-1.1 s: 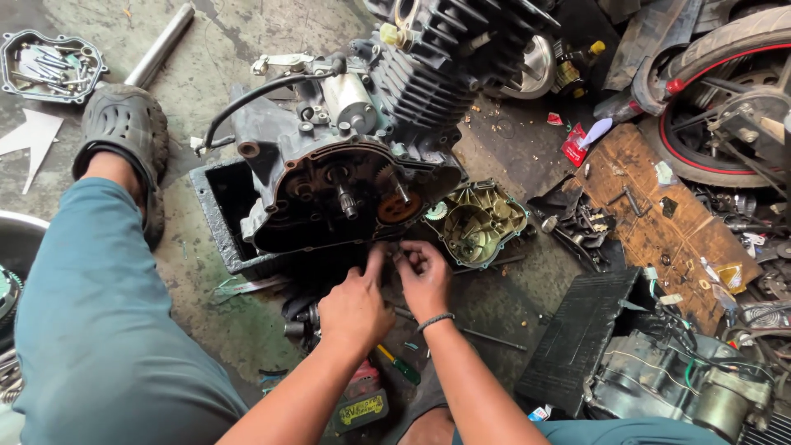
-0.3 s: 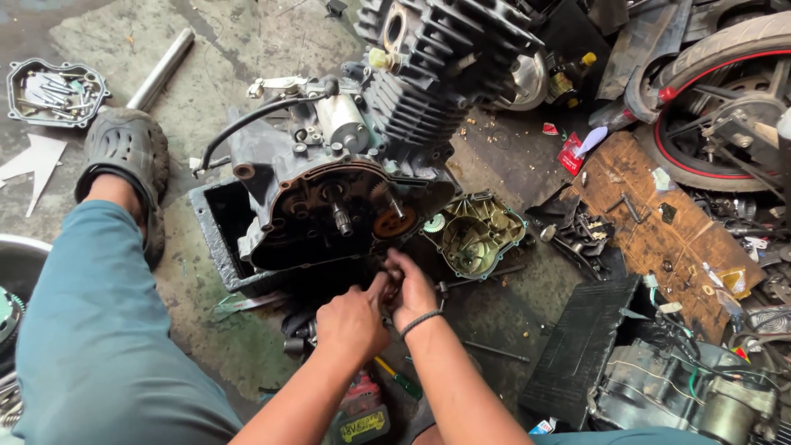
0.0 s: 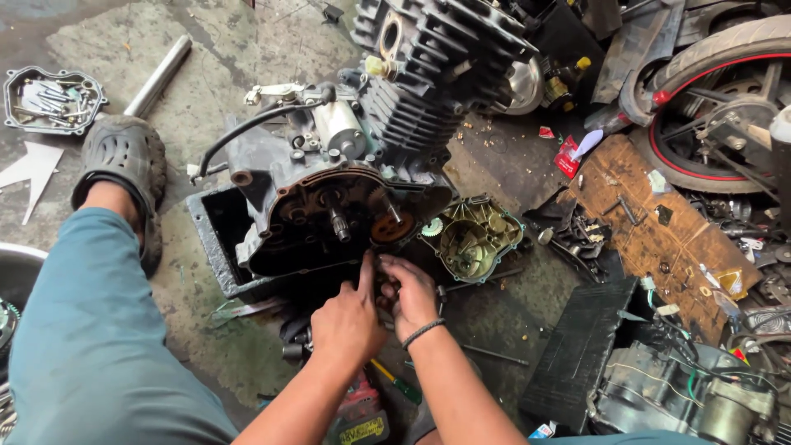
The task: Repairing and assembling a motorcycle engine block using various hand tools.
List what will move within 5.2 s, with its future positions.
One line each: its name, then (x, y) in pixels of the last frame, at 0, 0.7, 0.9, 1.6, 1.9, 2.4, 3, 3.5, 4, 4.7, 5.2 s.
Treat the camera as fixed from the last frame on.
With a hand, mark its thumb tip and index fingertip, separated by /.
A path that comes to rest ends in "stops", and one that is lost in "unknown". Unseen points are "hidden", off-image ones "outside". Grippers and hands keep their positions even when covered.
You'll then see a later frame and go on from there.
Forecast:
right hand: (388, 266)/(383, 258) (408, 278)/(404, 271) (409, 288)/(404, 280) (401, 253)/(394, 256) (405, 272)/(404, 276) (391, 257)/(393, 256) (403, 252)/(406, 241) (397, 243)/(402, 235) (397, 243)/(402, 237) (396, 237)/(404, 237) (397, 250)/(405, 248)

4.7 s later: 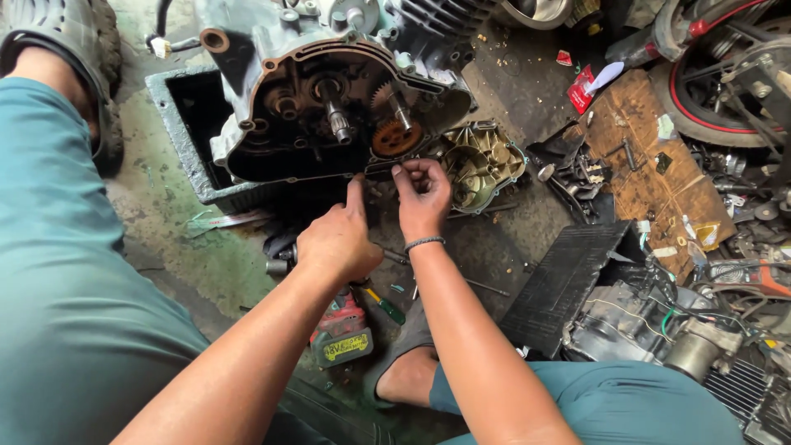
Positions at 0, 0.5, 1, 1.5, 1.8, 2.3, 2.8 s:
thin metal pick: (409, 173) (409, 184) (409, 180) (384, 203) (415, 231) (380, 224) (362, 190)
left hand: (368, 255)/(352, 174) (367, 254)/(353, 173) (367, 254)/(352, 190) (353, 270)/(353, 246) (353, 313)/(349, 288) (342, 328)/(333, 306) (348, 337)/(337, 319)
right hand: (395, 168)/(404, 169) (395, 182)/(404, 181) (395, 175)/(405, 176) (383, 208)/(391, 209) (422, 243)/(429, 243) (380, 228)/(385, 213) (362, 198)/(368, 190)

